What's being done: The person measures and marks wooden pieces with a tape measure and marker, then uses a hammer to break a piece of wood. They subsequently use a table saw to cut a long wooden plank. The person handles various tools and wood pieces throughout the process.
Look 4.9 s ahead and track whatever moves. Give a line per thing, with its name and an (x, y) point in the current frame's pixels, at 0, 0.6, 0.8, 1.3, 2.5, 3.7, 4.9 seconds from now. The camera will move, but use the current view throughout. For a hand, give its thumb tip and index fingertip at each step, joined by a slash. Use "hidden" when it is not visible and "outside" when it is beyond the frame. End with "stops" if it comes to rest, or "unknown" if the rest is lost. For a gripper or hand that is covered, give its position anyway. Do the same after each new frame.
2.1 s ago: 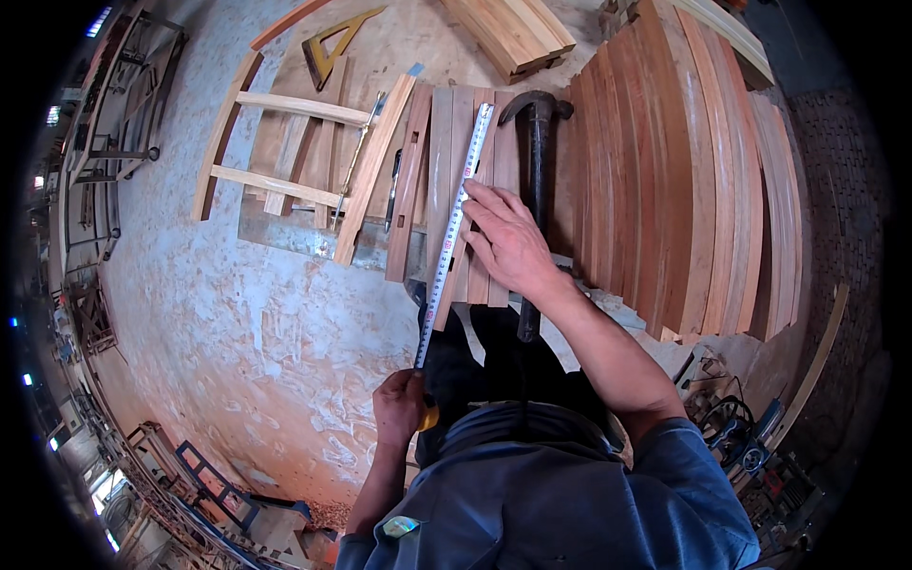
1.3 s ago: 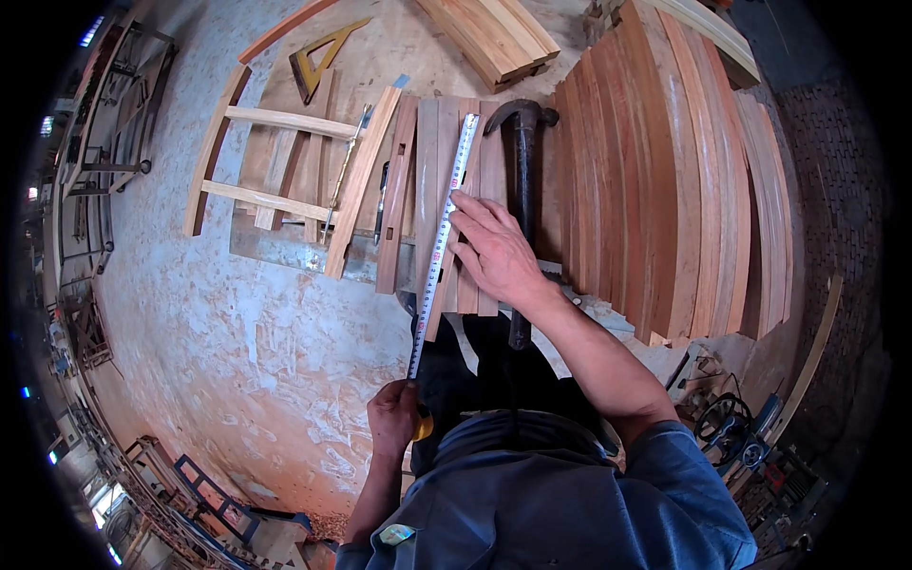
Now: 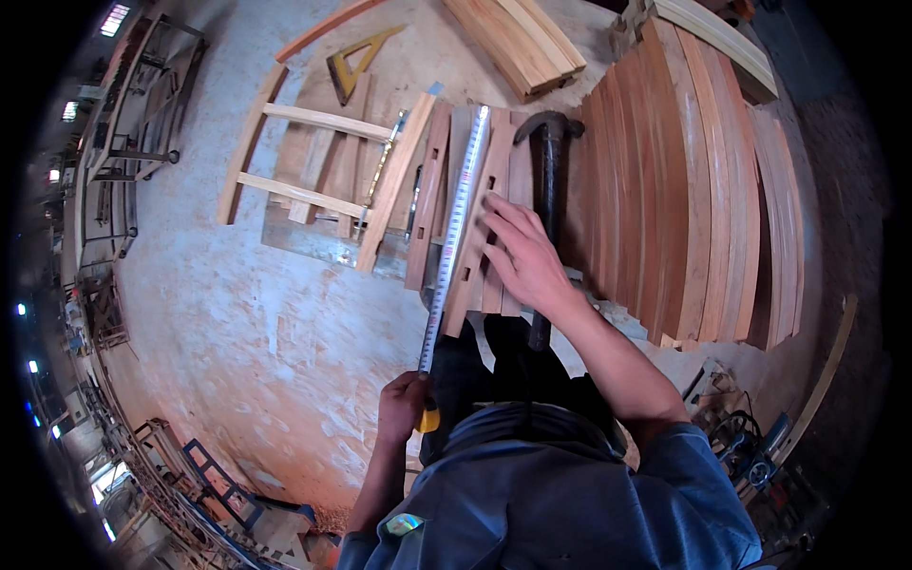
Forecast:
yellow tape measure: (428, 419) (339, 341) (306, 270) (293, 237) (263, 235) stops
black claw hammer: (549, 211) (549, 211) (549, 211) (549, 211) (549, 211) (560, 220) (394, 264)
curved brown wooden rail: (247, 141) (247, 141) (247, 141) (247, 141) (237, 150) (215, 129) (214, 173)
pale curved wooden rail: (393, 181) (393, 181) (393, 181) (393, 181) (399, 177) (280, 190) (264, 215)
wooden crossbar with tenons: (301, 194) (301, 194) (301, 194) (301, 194) (301, 201) (223, 221) (217, 254)
wooden crossbar with tenons: (328, 121) (328, 121) (328, 121) (328, 121) (329, 120) (290, 112) (286, 135)
left hand: (422, 376)/(432, 379) (321, 307)/(348, 308) (288, 254)/(303, 257) (301, 239)/(287, 226) (263, 180)/(273, 183) (217, 206)/(203, 191) (213, 216)/(214, 216)
right hand: (493, 247)/(488, 217) (530, 308)/(529, 290) (519, 303)/(520, 285) (444, 311)/(451, 291) (381, 213)/(389, 213) (543, 291)/(569, 269) (395, 300)/(413, 285)

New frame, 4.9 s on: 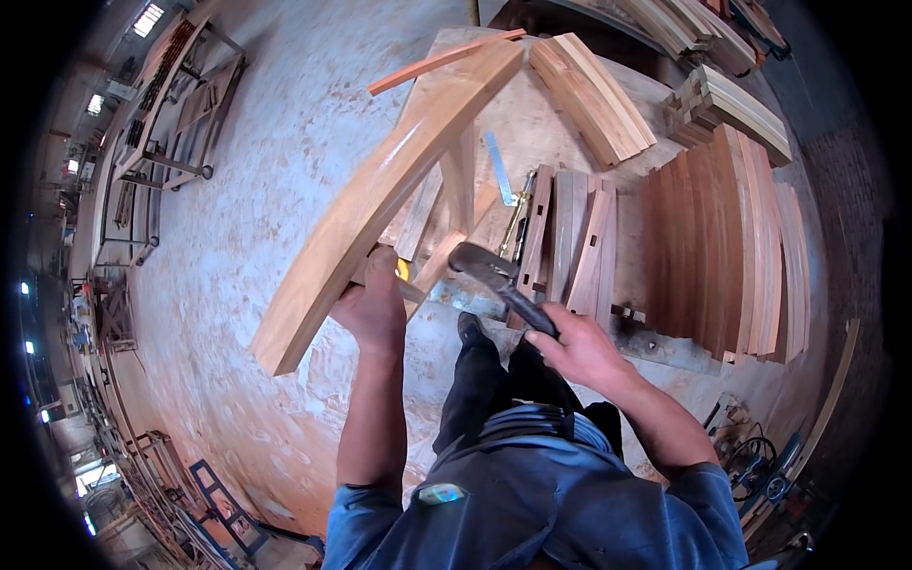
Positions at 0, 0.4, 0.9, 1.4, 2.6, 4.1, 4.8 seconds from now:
black claw hammer: (522, 305) (477, 313) (472, 303) (486, 293) (497, 270) (665, 235) (669, 174)
curved brown wooden rail: (368, 197) (348, 211) (346, 185) (360, 181) (369, 180) (427, 234) (510, 251)
pale curved wooden rail: (449, 251) (419, 259) (437, 249) (459, 235) (442, 231) (496, 243) (496, 243)
wooden crossbar with tenons: (388, 282) (367, 297) (368, 286) (379, 273) (382, 267) (497, 329) (554, 319)
wooden crossbar with tenons: (457, 178) (435, 177) (443, 164) (457, 162) (449, 160) (543, 218) (578, 204)
left hand: (376, 242)/(373, 242) (335, 269)/(341, 269) (305, 273)/(338, 283) (319, 253)/(349, 266) (330, 248)/(358, 248) (394, 260)/(425, 267) (474, 294)/(481, 311)
right hand: (534, 335)/(544, 323) (491, 337)/(503, 321) (485, 329)/(505, 316) (493, 316)/(517, 307) (505, 293)/(526, 292) (648, 249)/(632, 218) (624, 189)/(632, 168)

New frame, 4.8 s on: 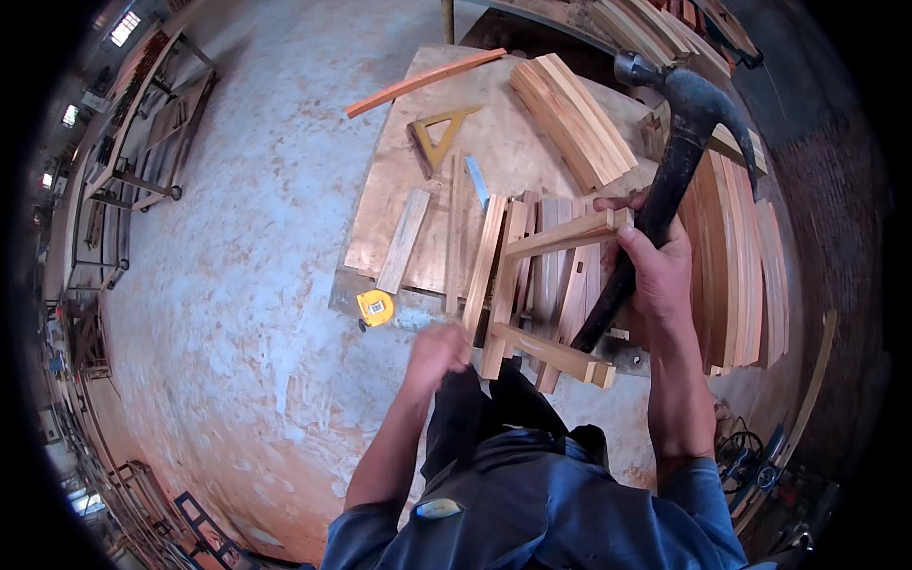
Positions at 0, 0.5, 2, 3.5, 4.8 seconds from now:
black claw hammer: (661, 207) (714, 215) (481, 310) (478, 306) (604, 353)
curved brown wooden rail: (504, 289) (509, 265) (444, 244) (455, 245) (470, 240)
wooden crossbar with tenons: (550, 353) (552, 342) (382, 281) (381, 282) (396, 230)
wooden crossbar with tenons: (566, 234) (583, 243) (435, 173) (444, 171) (544, 242)
thin wooden slat: (455, 235) (439, 193) hidden hidden hidden
left hand: (460, 325)/(467, 342) (423, 272)/(424, 260) (406, 269)/(390, 266) (395, 277)/(381, 261) (418, 212)/(399, 205)
right hand: (621, 226)/(628, 204) (643, 252)/(658, 212) (489, 328)/(499, 324) (481, 321)/(504, 323) (596, 359)/(595, 368)

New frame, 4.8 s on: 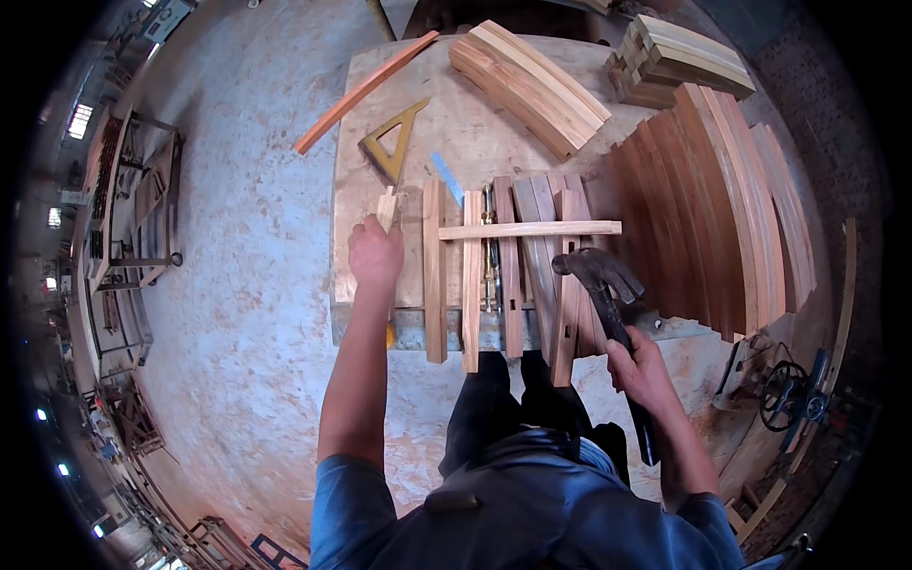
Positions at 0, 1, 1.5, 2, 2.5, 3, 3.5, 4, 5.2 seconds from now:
black claw hammer: (616, 335) (581, 352) (559, 338) (485, 276) (484, 278) (485, 270) (492, 271) stops
curved brown wooden rail: (433, 271) (433, 271) (421, 264) (395, 281) (380, 273) (404, 265) (429, 262) (446, 259) (441, 265)
wooden crossbar with tenons: (527, 229) (530, 244) (509, 214) (389, 203) (401, 205) (392, 204) (392, 203) (398, 204) (383, 224)
left hand: (395, 227)/(374, 225) (552, 261)/(561, 229) (517, 230)/(508, 202) (430, 194)/(413, 194) (434, 203)/(418, 198) (439, 200)/(420, 195) (444, 193)/(425, 193) (446, 183)/(426, 181) (418, 196)/(398, 193)
right hand: (608, 344)/(609, 351) (579, 369)/(593, 364) (559, 355)/(575, 347) (493, 291)/(510, 282) (487, 295)/(513, 285) (490, 290)/(516, 282) (492, 287)/(519, 281) (493, 287)/(521, 283) (482, 289)/(511, 278)

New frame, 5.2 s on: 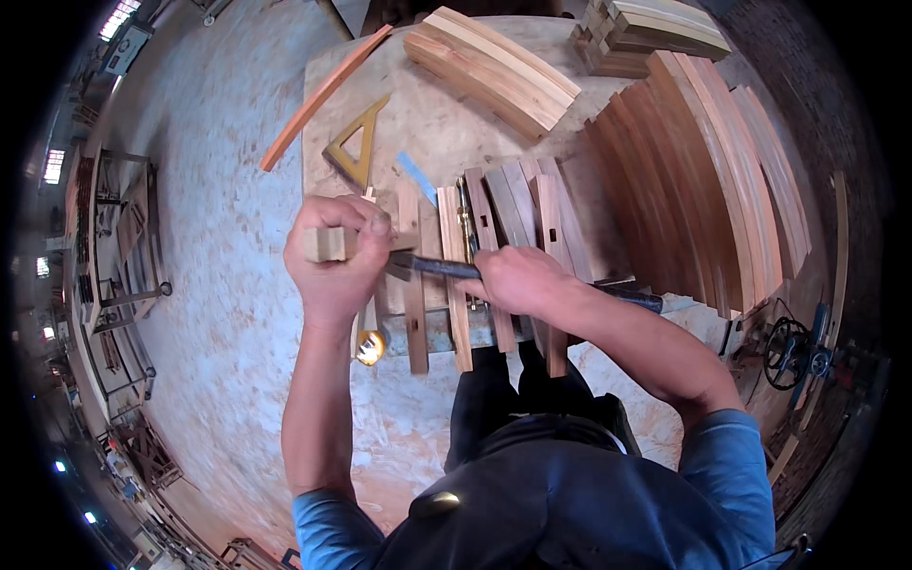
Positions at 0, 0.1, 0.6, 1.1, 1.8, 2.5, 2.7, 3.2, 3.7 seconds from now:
curved brown wooden rail: (412, 282) (412, 283) (409, 279) (403, 275) (409, 273) (406, 272) (413, 276) (398, 268) (404, 273)
wooden crossbar with tenons: (349, 244) (348, 231) (338, 246) (345, 239) (340, 241) (338, 232) (340, 226) (334, 229) (337, 236)
left hand: (380, 210)/(358, 211) (375, 209)/(352, 214) (368, 212)/(347, 217) (363, 217)/(344, 223) (359, 220)/(335, 227) (347, 208)/(323, 212) (355, 202)/(326, 204) (373, 210)/(355, 216) (376, 219)/(357, 225)

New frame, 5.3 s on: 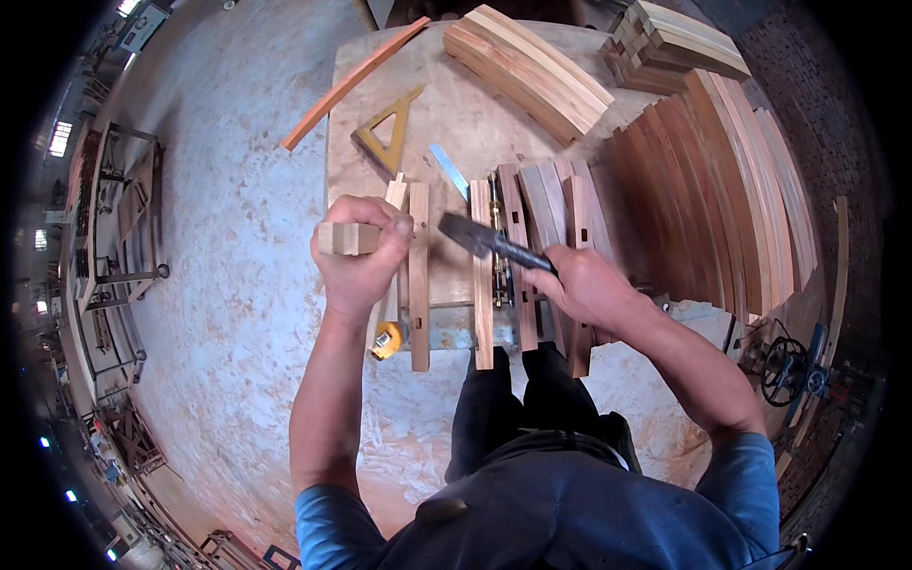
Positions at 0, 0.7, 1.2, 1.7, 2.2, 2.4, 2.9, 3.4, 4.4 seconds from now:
black claw hammer: (527, 258) (530, 277) (502, 296) (655, 331) (664, 355) (669, 351) (661, 356) (664, 352) (843, 252)
curved brown wooden rail: (419, 276) (415, 279) (472, 285) stops
wooden crossbar with tenons: (359, 239) (353, 235) (344, 221) (488, 233) (566, 193) (567, 199) (570, 198) (656, 208) (652, 192)
left hand: (405, 223)/(386, 227) (390, 215)/(372, 219) (373, 196)/(356, 204) (494, 195)/(475, 195) (563, 143)/(547, 148) (556, 149)/(544, 155) (557, 138)/(541, 142) (668, 184)/(646, 176) (682, 192)/(668, 173)
right hand: (531, 282)/(555, 277) (520, 295)/(547, 286) (497, 310)/(528, 302) (644, 340)/(643, 344) (662, 366)/(658, 375) (666, 362)/(663, 371) (663, 365)/(658, 370) (666, 363)/(663, 368) (846, 314)/(829, 269)

